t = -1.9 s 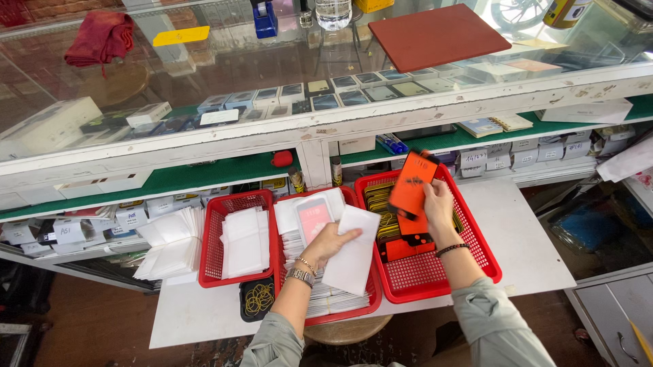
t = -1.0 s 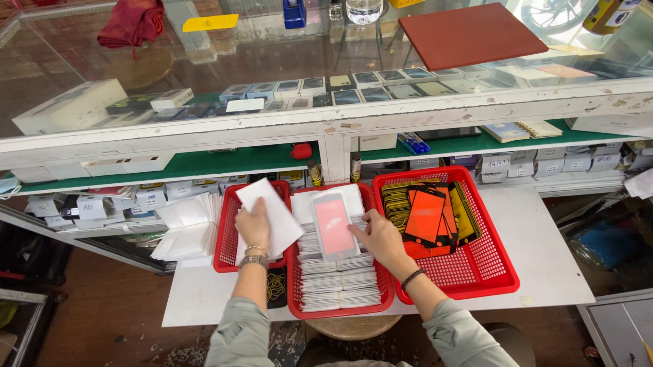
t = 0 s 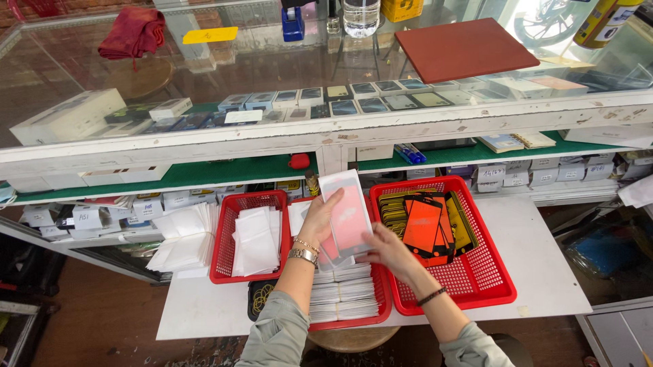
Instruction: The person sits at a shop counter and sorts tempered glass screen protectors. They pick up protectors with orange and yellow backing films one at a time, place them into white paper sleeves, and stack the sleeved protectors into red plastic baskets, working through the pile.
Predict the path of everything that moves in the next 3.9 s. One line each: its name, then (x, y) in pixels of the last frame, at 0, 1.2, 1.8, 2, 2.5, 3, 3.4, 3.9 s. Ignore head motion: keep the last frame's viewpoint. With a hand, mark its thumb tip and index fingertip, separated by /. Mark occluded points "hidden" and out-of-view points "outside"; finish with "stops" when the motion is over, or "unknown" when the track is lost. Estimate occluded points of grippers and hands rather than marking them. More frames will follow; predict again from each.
orange-backed screen protector: (347, 216) (391, 217) (426, 225) stops
white paper sleeve: (346, 213) (369, 264) (360, 252) (357, 237) (325, 229) (258, 244) stops
orange-backed screen protector: (330, 248) (330, 248) (330, 248) (330, 248) (327, 235) (325, 228) (328, 210) (360, 212)
white paper sleeve: (329, 248) (329, 248) (329, 248) (329, 248) (325, 234) (324, 226) (327, 208) (360, 221)
left hand: (342, 191)/(347, 190) (377, 247)/(375, 250) (363, 232)/(363, 236) (351, 219)/(356, 221) (313, 208)/(316, 207) (257, 240)/(238, 226) (303, 193)/(314, 192) (357, 214)/(362, 217)
right hand: (366, 233)/(361, 236) (419, 185)/(416, 185) (421, 215)/(442, 193) (411, 221)/(431, 195) (356, 246)/(359, 250) (339, 245)/(354, 217) (350, 223)/(346, 220) (376, 209)/(376, 208)

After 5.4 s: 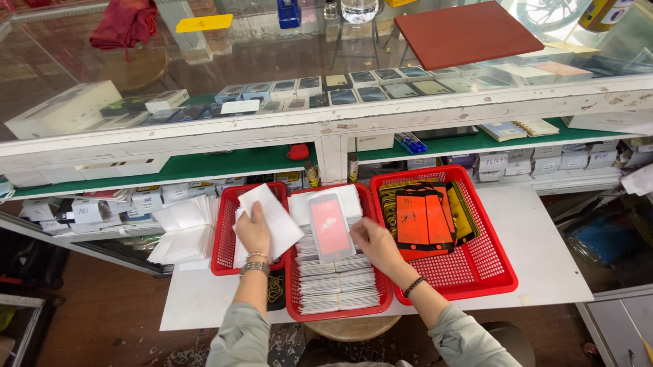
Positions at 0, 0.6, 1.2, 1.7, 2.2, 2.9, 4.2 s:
white paper sleeve: (269, 220) (260, 237) (260, 237) (260, 237) (260, 237) (260, 237) hidden
orange-backed screen protector: (331, 227) (344, 213) (360, 206) (382, 191) (425, 194) (418, 210) (418, 210)
white paper sleeve: (330, 225) (343, 211) (359, 205) (378, 233) (370, 237) (345, 212) (257, 235)
orange-backed screen protector: hidden (326, 217) (326, 217) (326, 217) (326, 217) hidden (351, 207)
white paper sleeve: hidden (325, 215) (325, 215) (325, 215) (325, 215) hidden (350, 204)
left hand: (257, 199)/(260, 211) (300, 205)/(276, 192) (357, 195)/(360, 198) (381, 217)/(378, 220) (373, 217)/(370, 218) (344, 203)/(341, 196) (347, 188)/(351, 186)
right hand: (352, 234)/(356, 232) (362, 221)/(367, 217) (367, 215)/(367, 213) (384, 159)/(382, 164) (426, 183)/(429, 182) (356, 223)/(356, 225) (364, 228)/(358, 227)

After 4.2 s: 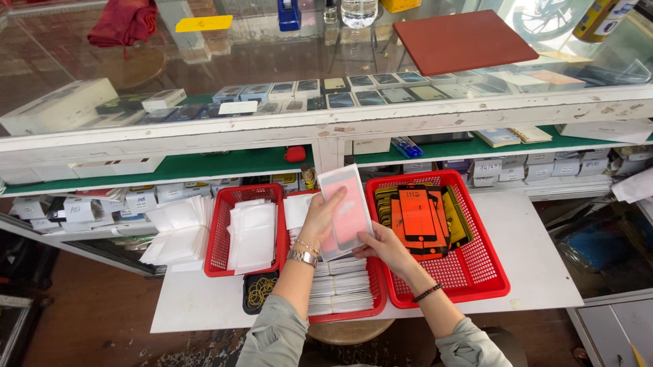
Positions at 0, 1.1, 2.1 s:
orange-backed screen protector: (347, 210) (427, 214) (426, 222)
white paper sleeve: (346, 207) (350, 250) (249, 236)
screen protector in white sleeve: (330, 243) (330, 243) (331, 215)
left hand: (343, 191)/(347, 189) (355, 230)/(358, 228) (290, 204)/(263, 193)
right hand: (360, 232)/(354, 230) (434, 199)/(445, 186) (343, 223)/(347, 216)

